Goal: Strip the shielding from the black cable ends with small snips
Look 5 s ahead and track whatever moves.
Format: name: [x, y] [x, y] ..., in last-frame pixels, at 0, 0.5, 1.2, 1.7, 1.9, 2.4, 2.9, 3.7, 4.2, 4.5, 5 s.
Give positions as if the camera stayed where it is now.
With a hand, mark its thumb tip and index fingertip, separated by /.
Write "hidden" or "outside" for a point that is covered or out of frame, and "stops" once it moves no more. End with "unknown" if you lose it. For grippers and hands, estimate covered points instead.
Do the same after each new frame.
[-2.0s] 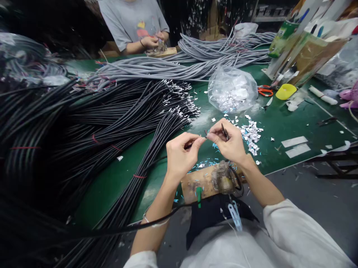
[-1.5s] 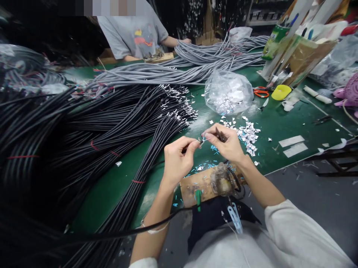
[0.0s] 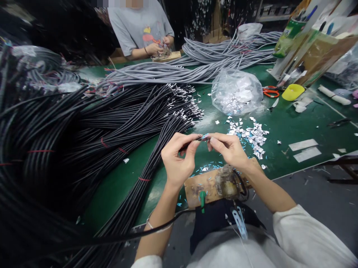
small black snips: [215, 140] [213, 141] [220, 141] [220, 139] [219, 140] [219, 141] [221, 141] [229, 130] [235, 131] [228, 129] [223, 136]
black cable: [186, 145] [186, 147] [187, 147] [185, 149] [185, 149] [185, 149] [187, 149] [193, 148] [195, 150] stops
left hand: [198, 141]/[201, 137] [198, 142]/[202, 137] [199, 142]/[198, 140] [196, 141]/[198, 143] [199, 142]/[197, 142] [198, 143]/[197, 143] [199, 143]/[197, 143] [206, 144]/[206, 146] [205, 143]/[205, 153] [206, 142]/[207, 151] [207, 141]/[206, 156]
right hand: [210, 140]/[200, 141] [209, 139]/[208, 152] [210, 139]/[203, 135] [212, 138]/[205, 134] [211, 139]/[202, 136] [210, 141]/[201, 139] [211, 139]/[204, 137] [211, 139]/[213, 140] [217, 131]/[218, 135] [212, 137]/[213, 138] [212, 135]/[216, 138]

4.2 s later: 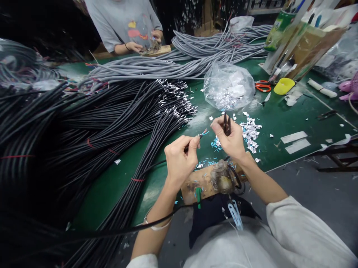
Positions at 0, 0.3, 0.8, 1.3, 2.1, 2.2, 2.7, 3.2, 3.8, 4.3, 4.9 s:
small black snips: [227, 125] [220, 124] [215, 131] [232, 117] [240, 113] [229, 123] [220, 136] [221, 132] [228, 125] [223, 129] [217, 139]
left hand: [197, 139]/[198, 149] [198, 138]/[200, 147] [200, 137]/[199, 152] [197, 137]/[196, 154] [199, 139]/[198, 155] [197, 138]/[198, 154] [198, 138]/[199, 149] [198, 138]/[197, 140] stops
right hand: [209, 127]/[210, 130] [204, 132]/[205, 134] [204, 131]/[208, 134] [213, 119]/[215, 123] [226, 115]/[224, 120] [220, 115]/[216, 124] [205, 133]/[202, 131] [205, 134]/[203, 133] [206, 132]/[206, 131] [203, 137]/[204, 136] [207, 138]/[203, 140]

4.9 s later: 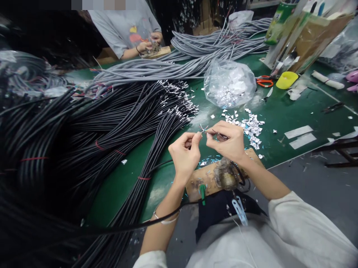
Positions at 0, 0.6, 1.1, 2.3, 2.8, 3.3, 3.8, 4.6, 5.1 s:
small black snips: [219, 136] [228, 123] [232, 119] [217, 125] [217, 134] [216, 132] [219, 133] [214, 140] [207, 133]
black cable: [189, 144] [192, 128] stops
black cable: hidden [162, 136] [162, 131] [184, 138] [188, 141] [188, 140] [186, 141] stops
left hand: [201, 133]/[201, 140] [166, 136]/[167, 135] [170, 127]/[167, 124] [192, 134]/[193, 133] [197, 137]/[199, 134] [196, 138]/[197, 140] [195, 134]/[200, 139] [188, 129]/[192, 141] [189, 130]/[191, 143]
right hand: [209, 135]/[205, 138] [216, 120]/[218, 130] [220, 118]/[217, 128] [206, 126]/[204, 125] [199, 137]/[202, 139] [200, 133]/[198, 132] [204, 131]/[200, 130] [201, 139]/[192, 127] [199, 135]/[193, 125]

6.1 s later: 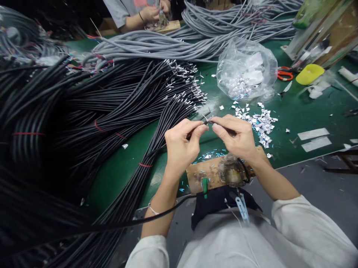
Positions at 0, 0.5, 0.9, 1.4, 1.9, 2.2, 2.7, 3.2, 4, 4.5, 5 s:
small black snips: [223, 127] [236, 118] [239, 127] [235, 121] [231, 115] [235, 126] [230, 116] [241, 129] [225, 135] [238, 122] [242, 116]
black cable: [191, 133] [199, 137] [195, 136] [194, 134] [200, 138] [203, 133] [205, 138] [199, 137] [198, 133] stops
left hand: [206, 126]/[207, 129] [215, 134]/[213, 136] [209, 130]/[210, 139] [213, 132]/[210, 137] [220, 137]/[217, 140] [215, 129]/[217, 120] [219, 135]/[220, 136] [214, 130]/[207, 147] [207, 128]/[212, 126] [212, 127]/[211, 124] [214, 126]/[210, 118]
right hand: [214, 128]/[206, 121] [214, 124]/[220, 130] [221, 125]/[215, 122] [217, 126]/[215, 128] [216, 121]/[217, 130] [217, 122]/[223, 127] [216, 123]/[220, 129] [221, 127]/[213, 119] [213, 132]/[213, 135] [219, 122]/[216, 120] [217, 121]/[216, 123]

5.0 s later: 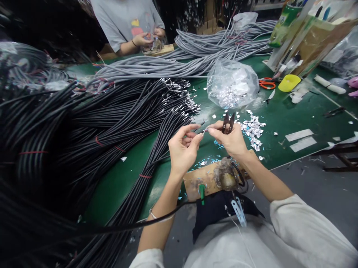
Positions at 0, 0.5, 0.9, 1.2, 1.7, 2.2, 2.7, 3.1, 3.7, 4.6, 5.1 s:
small black snips: [228, 124] [225, 126] [222, 125] [223, 130] [224, 129] [222, 139] [220, 142] [222, 136] [213, 135] [210, 135] [214, 135]
black cable: [190, 139] [192, 137] [190, 139] [191, 139] [188, 142] [186, 142] [188, 141] [188, 142] [184, 141] stops
left hand: [204, 134]/[201, 127] [202, 137]/[203, 123] [202, 137]/[208, 130] [205, 137]/[202, 138] [207, 140]/[202, 141] [202, 137]/[202, 137] [198, 137]/[200, 140] [194, 137]/[198, 138] [190, 136]/[194, 138] [189, 137]/[195, 138] [191, 133]/[197, 141]
right hand: [207, 130]/[207, 131] [205, 131]/[204, 132] [204, 131]/[206, 132] [203, 136]/[206, 138] [206, 133]/[208, 136] [207, 136]/[200, 131] [206, 137]/[206, 138] [208, 133]/[205, 131] [205, 135]/[196, 133] [204, 134]/[196, 134] [206, 134]/[199, 132]

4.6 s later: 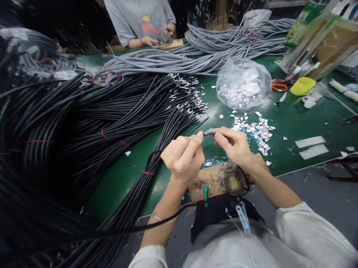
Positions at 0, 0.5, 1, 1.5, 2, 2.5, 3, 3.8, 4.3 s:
small black snips: [220, 136] [224, 137] [237, 130] [255, 115] [221, 150] [235, 129] [225, 134] stops
left hand: [198, 137]/[204, 138] [201, 133]/[206, 142] [215, 140]/[213, 137] [210, 138]/[212, 146] [210, 137]/[209, 138] [210, 138]/[209, 137] [205, 136]/[204, 134] [203, 137]/[205, 137] [204, 135]/[204, 133]
right hand: [214, 135]/[206, 134] [217, 136]/[209, 133] [215, 134]/[219, 133] [240, 116]/[235, 120] [222, 139]/[214, 137] [225, 125]/[220, 126] [216, 133]/[208, 129] [216, 134]/[207, 135] [217, 132]/[207, 133]

